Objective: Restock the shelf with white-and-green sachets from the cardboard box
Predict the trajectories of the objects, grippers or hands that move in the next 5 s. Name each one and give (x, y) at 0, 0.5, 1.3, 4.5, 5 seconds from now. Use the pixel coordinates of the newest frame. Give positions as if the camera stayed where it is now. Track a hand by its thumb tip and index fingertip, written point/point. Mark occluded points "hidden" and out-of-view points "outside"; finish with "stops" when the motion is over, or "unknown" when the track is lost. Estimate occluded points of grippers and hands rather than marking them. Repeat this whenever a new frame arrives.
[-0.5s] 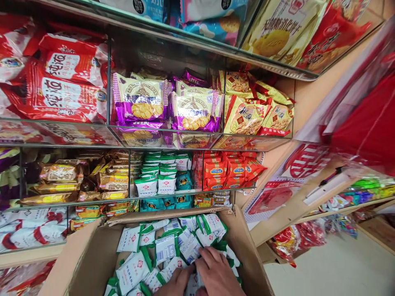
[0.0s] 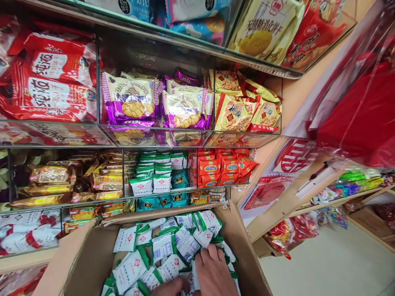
white-and-green sachet: (194, 278) (185, 262) (164, 249) hidden (184, 280)
right hand: (197, 290)/(196, 266) (182, 277)/(184, 254) (172, 238)/(173, 239) (182, 268)/(177, 260) (190, 285)/(186, 264)

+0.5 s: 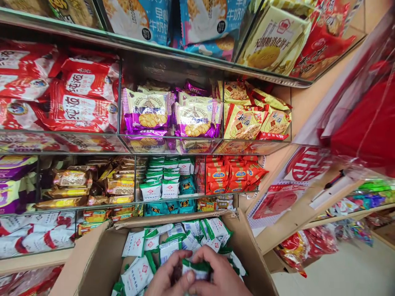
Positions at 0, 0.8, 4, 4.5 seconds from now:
white-and-green sachet: (195, 271) (174, 255) hidden (193, 289)
left hand: (190, 271)/(191, 260) (171, 245)/(167, 242) unknown
right hand: (192, 286)/(193, 262) (181, 244)/(182, 245) (191, 277)/(186, 268) (199, 295)/(194, 272)

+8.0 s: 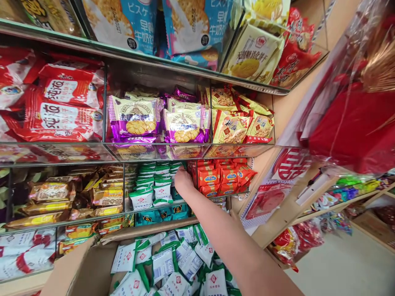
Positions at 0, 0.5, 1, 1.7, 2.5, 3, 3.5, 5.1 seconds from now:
white-and-green sachet: (177, 171) (176, 172) (178, 181) (178, 181) hidden hidden hidden hidden
white-and-green sachet: hidden hidden (164, 267) (176, 263) (184, 186) (175, 183) (175, 182) (179, 183)
right hand: (183, 174)/(180, 172) (175, 181)/(175, 182) (175, 253)/(176, 247) (194, 249)/(188, 257) (191, 191)/(191, 179) (181, 182)/(180, 175) (179, 183)/(182, 171) (214, 282)/(207, 246)

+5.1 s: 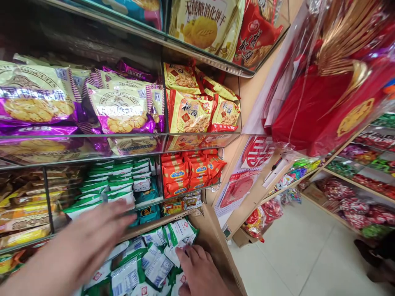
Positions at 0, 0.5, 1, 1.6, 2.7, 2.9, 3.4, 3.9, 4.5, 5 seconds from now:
white-and-green sachet: (182, 234) (170, 237) (171, 247) (144, 278) outside outside outside outside hidden hidden
right hand: (182, 289)/(177, 250) (167, 245)/(173, 221) (172, 250)/(169, 236) (158, 249)/(169, 268) outside outside outside/(141, 285) (144, 289)/(139, 269) (145, 184)/(145, 182) (133, 182)/(135, 183)

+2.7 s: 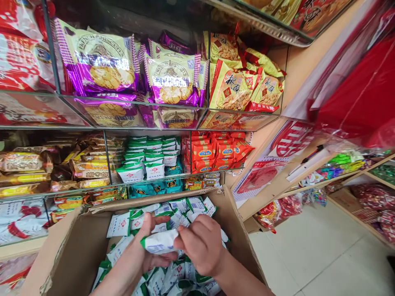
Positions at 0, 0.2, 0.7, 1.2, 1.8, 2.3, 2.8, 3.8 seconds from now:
white-and-green sachet: (162, 242) (163, 240) (164, 240) (172, 244) hidden hidden hidden (169, 157)
left hand: (150, 213)/(168, 221) (145, 218)/(162, 212) (165, 235)/(162, 209) (164, 233)/(160, 213) (165, 166)/(171, 161) (169, 168)/(168, 156) (164, 170)/(169, 157) (164, 216)/(167, 211)
right hand: (179, 243)/(178, 235) (168, 280)/(170, 258) (173, 247)/(175, 230) (180, 231)/(175, 218) (176, 155)/(175, 155) (163, 155)/(164, 156) (165, 196)/(164, 192) (195, 211)/(192, 198)

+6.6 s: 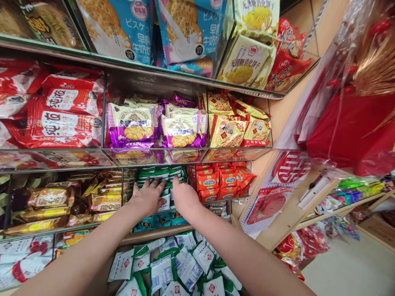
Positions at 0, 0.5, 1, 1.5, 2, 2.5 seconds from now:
white-and-green sachet: (188, 270) (188, 270) (190, 268) (178, 280) (177, 291) (177, 290)
right hand: (178, 195)/(175, 181) (192, 265)/(185, 256) (197, 262)/(188, 246) (190, 255)/(189, 272) (186, 265)/(184, 274) (185, 265)/(188, 281)

